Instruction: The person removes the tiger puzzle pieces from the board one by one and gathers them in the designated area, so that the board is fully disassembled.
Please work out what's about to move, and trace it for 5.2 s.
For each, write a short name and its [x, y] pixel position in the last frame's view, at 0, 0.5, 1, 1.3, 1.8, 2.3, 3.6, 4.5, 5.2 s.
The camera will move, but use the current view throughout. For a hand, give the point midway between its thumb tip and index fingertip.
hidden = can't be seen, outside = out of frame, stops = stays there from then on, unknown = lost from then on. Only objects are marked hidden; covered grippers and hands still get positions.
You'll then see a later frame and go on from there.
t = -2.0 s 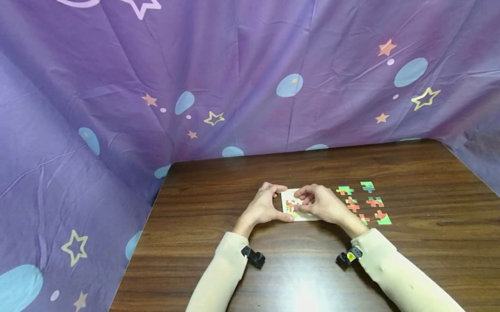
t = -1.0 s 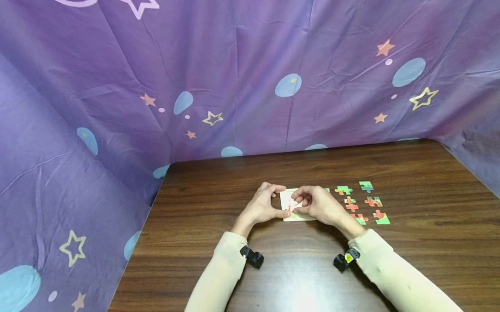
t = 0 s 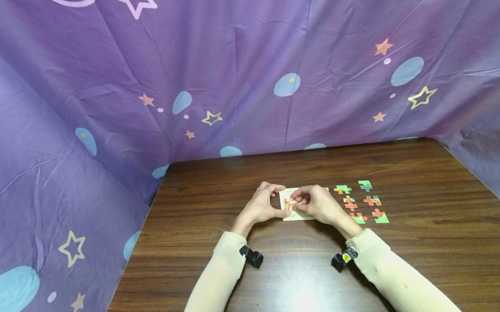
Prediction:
orange and green edge puzzle piece: [290, 203] [290, 202] [291, 196] [298, 185] [309, 175] [327, 176] [329, 203] stops
right hand: [299, 202] [299, 201] [300, 195] [307, 186] [318, 175] [335, 176] [336, 202] [336, 203] [334, 199]

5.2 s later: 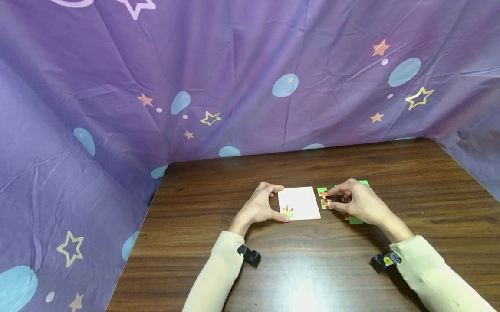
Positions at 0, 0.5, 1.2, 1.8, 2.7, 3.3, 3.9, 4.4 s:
right hand: [332, 198] [324, 180] [301, 197] [299, 207] [296, 209] stops

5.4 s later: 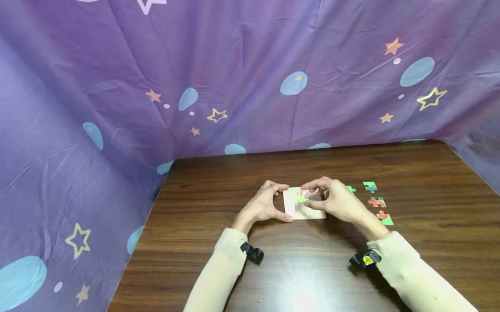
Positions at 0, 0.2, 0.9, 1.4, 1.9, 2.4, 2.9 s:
light green corner puzzle piece: [302, 198] [313, 189] [340, 192] [338, 214] [336, 218] stops
right hand: [309, 195] [319, 187] [346, 190] [345, 212] stops

